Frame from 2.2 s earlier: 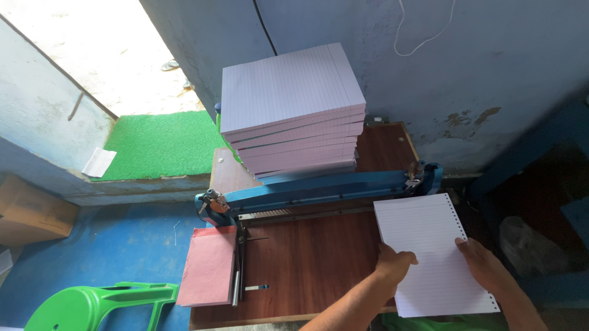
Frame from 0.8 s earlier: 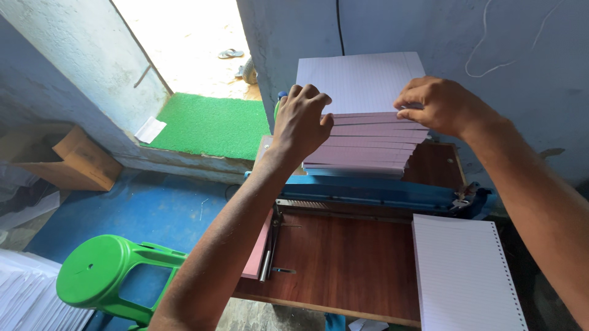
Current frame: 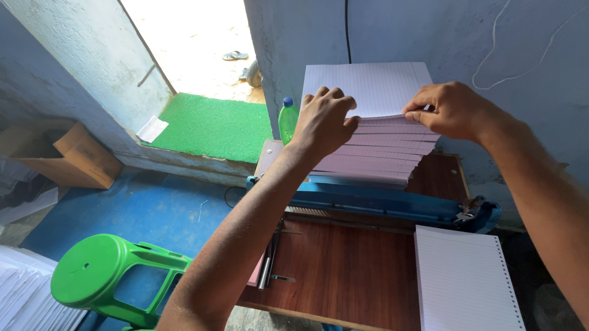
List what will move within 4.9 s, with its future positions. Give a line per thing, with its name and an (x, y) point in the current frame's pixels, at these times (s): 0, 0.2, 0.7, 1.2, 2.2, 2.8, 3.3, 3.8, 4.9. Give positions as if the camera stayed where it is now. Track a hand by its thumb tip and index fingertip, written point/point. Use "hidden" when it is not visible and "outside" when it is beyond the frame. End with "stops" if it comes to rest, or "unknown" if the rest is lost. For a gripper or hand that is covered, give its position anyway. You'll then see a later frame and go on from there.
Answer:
unpunched bunch of lined sheets: (368, 89) (367, 87) (367, 87) (371, 86) (369, 99) (381, 104) (390, 102) (365, 196) (351, 242)
left hand: (356, 119)/(351, 109) (364, 122)/(362, 104) (347, 109)/(353, 106) (347, 112)/(352, 104) (356, 126)/(360, 115) (326, 124)/(327, 115) (305, 96)/(297, 92) (304, 181)/(305, 176) (302, 235)/(300, 221)
right hand: (409, 118)/(408, 115) (411, 110)/(410, 105) (411, 118)/(414, 103) (441, 91)/(433, 83) (443, 151)/(434, 119) (446, 110)/(440, 97) (469, 108)/(472, 102) (426, 197)/(431, 196) (400, 243)/(396, 230)

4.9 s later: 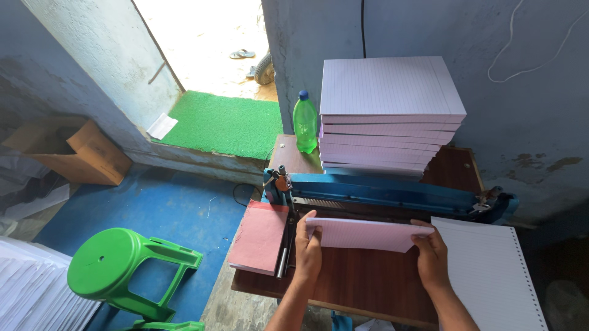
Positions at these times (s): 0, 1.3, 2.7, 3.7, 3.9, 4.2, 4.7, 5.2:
unpunched bunch of lined sheets: (366, 234) (368, 230) (366, 236) (360, 255) (360, 247) (357, 238) (351, 240) (343, 238)
left hand: (317, 227)/(315, 213) (319, 224)/(321, 218) (317, 230)/(319, 227) (309, 274)/(318, 262) (309, 269)/(319, 253) (311, 256)/(317, 237) (320, 258)/(319, 251) (313, 256)/(314, 257)
right hand: (414, 235)/(410, 222) (412, 236)/(408, 227) (434, 234)/(425, 237) (412, 273)/(416, 268) (411, 269)/(414, 265) (406, 259)/(408, 257) (397, 257)/(400, 253) (387, 258)/(389, 251)

